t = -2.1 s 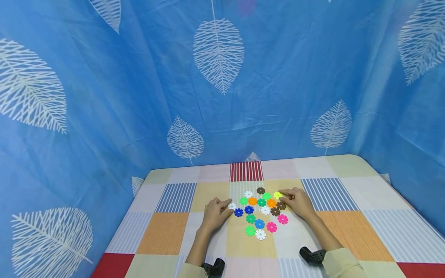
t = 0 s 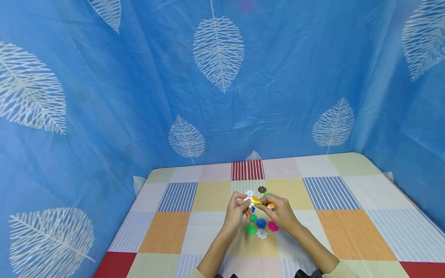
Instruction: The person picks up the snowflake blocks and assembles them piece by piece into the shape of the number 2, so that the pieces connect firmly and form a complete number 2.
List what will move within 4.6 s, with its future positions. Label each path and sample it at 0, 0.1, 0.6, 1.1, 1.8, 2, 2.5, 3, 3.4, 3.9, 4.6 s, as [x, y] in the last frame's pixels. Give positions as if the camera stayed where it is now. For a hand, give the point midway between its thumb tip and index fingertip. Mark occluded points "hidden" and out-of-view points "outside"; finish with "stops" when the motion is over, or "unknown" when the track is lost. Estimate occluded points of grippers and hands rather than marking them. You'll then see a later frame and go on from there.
white snowflake block: [247, 200] [248, 200] [245, 203] [245, 204] [245, 204] [246, 205] [246, 205] [249, 207] [252, 217] [251, 218] [246, 220]
yellow snowflake block: [256, 203] [257, 202] [254, 202] [253, 203] [254, 204] [253, 203] [254, 206] [255, 204] [254, 208] [254, 212] [249, 214]
white snowflake block: [266, 209] [266, 209] [266, 209] [266, 208] [264, 201] [262, 202] [261, 204] [260, 199] [258, 203] [258, 204] [253, 207]
right hand: [260, 208] [260, 206] [269, 211] [269, 210] [266, 200] [263, 201] [261, 203] [263, 200] [263, 202] [277, 211] [277, 213]

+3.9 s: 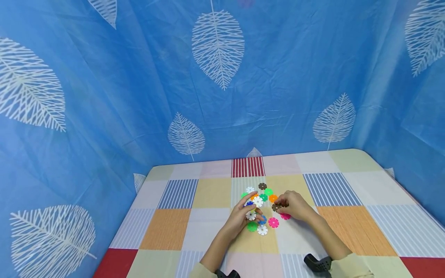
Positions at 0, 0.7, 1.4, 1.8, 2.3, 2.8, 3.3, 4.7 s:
white snowflake block: [251, 215] [246, 218] [246, 218] [246, 218] [247, 220] [244, 219] [242, 216] [244, 220]
yellow snowflake block: [254, 209] [249, 211] [249, 211] [249, 211] [250, 212] [247, 211] stops
white snowflake block: [258, 202] [253, 204] [253, 205] [253, 205] [254, 208] [251, 205] [248, 205] [246, 205]
brown snowflake block: [276, 208] [275, 208] [261, 203] [261, 202] [261, 205] [257, 203] [254, 202] [249, 200]
light blue snowflake block: [262, 220] [262, 220] [262, 220] [262, 220] [262, 220] [261, 219] [264, 201] [254, 196]
left hand: [258, 200] [254, 202] [253, 205] [254, 205] [253, 208] [251, 204] [250, 201] [248, 201]
right hand: [277, 208] [277, 210] [263, 206] [262, 207] [261, 210] [262, 216] [266, 201] [266, 202]

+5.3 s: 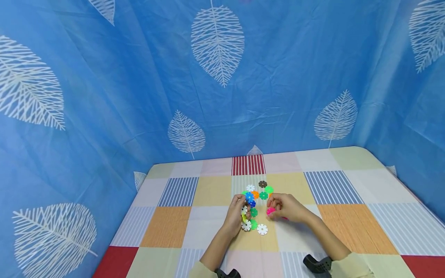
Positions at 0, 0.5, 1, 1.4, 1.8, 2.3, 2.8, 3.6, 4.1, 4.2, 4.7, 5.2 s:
white snowflake block: [246, 225] [247, 228] [245, 230] [246, 231] [242, 230] [241, 231] [241, 232] [241, 232] [242, 233] [242, 234] [260, 236] [254, 235]
yellow snowflake block: [243, 219] [245, 220] [244, 222] [245, 223] [240, 222] [240, 223] [239, 224] [240, 224] [240, 225] [241, 226] [254, 229] [249, 230]
white snowflake block: [244, 211] [247, 213] [246, 214] [247, 215] [242, 214] [242, 215] [240, 216] [241, 216] [242, 217] [242, 218] [249, 223] [243, 223]
brown snowflake block: [247, 205] hidden hidden hidden hidden hidden hidden hidden hidden hidden [248, 214] [241, 216]
light blue snowflake block: [250, 198] [253, 200] [254, 203] [255, 204] [250, 203] [249, 204] [247, 205] [247, 206] [248, 206] [248, 207] [251, 207] [242, 209]
pink snowflake block: [271, 210] [263, 198] [260, 202] [260, 203] [255, 201] [254, 202] [251, 202] [251, 202] [252, 201] [252, 202] [255, 202] [245, 203]
dark green snowflake block: [254, 212] [254, 212] [254, 212] [254, 212] [254, 212] [254, 213] [254, 215] [261, 201] [260, 202] [259, 203] [261, 199] [250, 198]
left hand: [247, 198] [253, 201] [254, 205] [254, 205] [249, 204] [248, 203] [246, 204] [246, 203] [248, 205] [248, 205] [253, 204] [248, 201]
right hand: [271, 213] [266, 200] [263, 204] [263, 205] [257, 209] [256, 216] [257, 216] [263, 199] [263, 201] [262, 202] [264, 195] [259, 207]

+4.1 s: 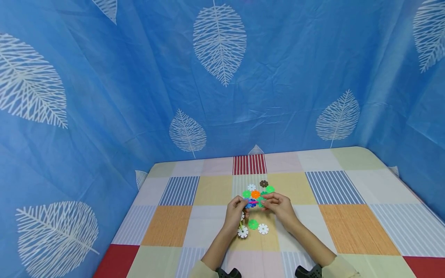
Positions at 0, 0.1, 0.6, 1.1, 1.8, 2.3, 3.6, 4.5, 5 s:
white snowflake block: [243, 232] [243, 232] [261, 235] [255, 234] [251, 233] [250, 239] [247, 240] [251, 240] [251, 242]
yellow snowflake block: [241, 224] [242, 225] [255, 228] [249, 229] [245, 229] [244, 233] [241, 234] [244, 235] [245, 237]
white snowflake block: [243, 216] [243, 217] [250, 222] [244, 222] [238, 224] [238, 227] [236, 227] [238, 229] [239, 231]
brown snowflake block: hidden hidden [249, 213] [242, 216] [236, 216] [237, 219] [236, 219] [236, 222] [237, 224]
light blue snowflake block: [249, 205] [249, 206] [252, 206] [243, 209] [237, 209] [239, 212] [238, 212] stops
pink snowflake block: [253, 201] [253, 202] [256, 202] [246, 202] [240, 203] [241, 206] [241, 207] stops
dark green snowflake block: [261, 202] [260, 202] [262, 198] [251, 198] [244, 197] [247, 201] [248, 203] stops
white snowflake block: [263, 229] [263, 229] [263, 229] [263, 229] [263, 218] [258, 201] [254, 201] stops
light green snowflake block: [253, 224] [253, 224] [253, 224] [253, 224] [253, 224] [253, 224] [253, 224] [261, 202] [260, 204]
right hand: [264, 201] [263, 201] [265, 195] [260, 206] [265, 217] [261, 202] [258, 206] [264, 200] [262, 202]

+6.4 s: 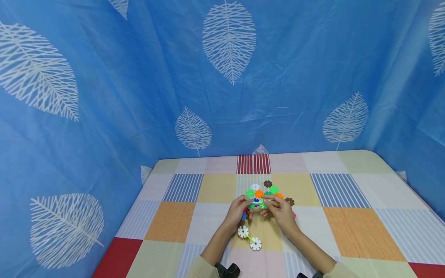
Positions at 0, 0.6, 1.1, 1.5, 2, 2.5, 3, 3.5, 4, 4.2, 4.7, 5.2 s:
white snowflake block: [256, 244] [255, 239] [259, 242] [265, 249] [266, 246] [272, 248] stops
yellow snowflake block: [250, 239] [249, 234] [251, 238] [258, 247] [259, 245] [264, 247] [264, 250] [264, 248] stops
white snowflake block: [243, 232] [242, 227] [244, 233] [249, 244] [250, 244] [255, 246] stops
brown snowflake block: [242, 223] [241, 219] [241, 225] [244, 237] [244, 238] [249, 240] stops
light blue snowflake block: [244, 216] [241, 211] [240, 217] [241, 229] [239, 231] [243, 232] stops
pink snowflake block: hidden [243, 203] [243, 210] [242, 221] [239, 222] [244, 224] stops
dark green snowflake block: [251, 205] [250, 199] [249, 205] [245, 214] [241, 213] [247, 215] [249, 218] [248, 216] stops
light green snowflake block: [263, 203] [264, 199] [261, 202] [256, 205] [249, 203] [255, 205] [258, 208] [255, 205] stops
brown snowflake block: [289, 202] [289, 202] [289, 202] [289, 202] [289, 202] [266, 203] [265, 207] [263, 204] stops
pink snowflake block: [293, 215] [293, 215] [293, 215] [293, 215] [293, 215] [293, 215] [293, 215] [293, 215] [294, 210] [279, 203] [270, 205] [269, 205]
left hand: [254, 203] [247, 195] [253, 203] [256, 206] [249, 204] [255, 204] [256, 207] [255, 203] stops
right hand: [264, 200] [267, 198] [265, 201] [264, 200] [291, 202] [269, 206] [266, 210] [283, 204] [292, 212] [282, 204] [272, 204] [272, 204]

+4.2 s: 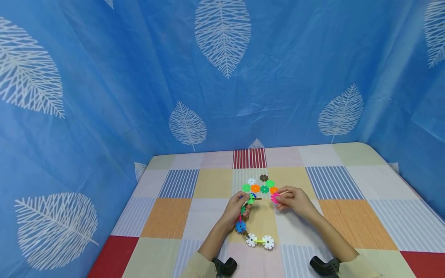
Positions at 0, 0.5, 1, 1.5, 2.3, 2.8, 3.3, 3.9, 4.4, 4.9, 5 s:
white snowflake block: [268, 242] [268, 242] [268, 242] [269, 241] [251, 240] [246, 237] [257, 239] [257, 243] stops
yellow snowflake block: [259, 241] [259, 241] [260, 241] [261, 241] [243, 241] [238, 238] [248, 241] [249, 244] stops
white snowflake block: [252, 240] [252, 240] [251, 240] [253, 241] [235, 241] [231, 239] [241, 242] [241, 244] stops
brown snowflake block: [245, 234] [245, 234] [245, 234] [246, 235] [228, 237] [224, 235] [234, 237] [234, 239] stops
light blue snowflake block: [241, 227] [240, 227] [239, 228] [241, 228] [223, 230] [219, 229] [228, 231] [228, 232] stops
pink snowflake block: [241, 219] [240, 219] [239, 219] [241, 220] [222, 222] [217, 220] [226, 223] stops
dark green snowflake block: [243, 211] [242, 211] [242, 211] [243, 212] [223, 214] [218, 213] [227, 215] stops
light green snowflake block: [250, 199] [250, 199] [250, 200] [251, 201] [231, 203] [226, 203] [235, 203] stops
brown snowflake block: [258, 198] [258, 199] [258, 199] [258, 201] [237, 201] [232, 200] [241, 201] stops
pink snowflake block: [275, 198] [266, 200] [265, 200] [264, 201] [244, 200] [238, 199] [247, 200] [249, 200] [248, 204] stops
dark blue snowflake block: hidden hidden hidden hidden hidden [247, 198] [258, 196] [259, 198] [258, 202] stops
left hand: [251, 198] [250, 198] [250, 199] [251, 200] [242, 199] [237, 199] [245, 200] [245, 201] stops
right hand: [278, 199] [268, 199] [268, 199] [266, 201] [254, 196] [246, 200] [259, 199] [259, 200] [258, 206] stops

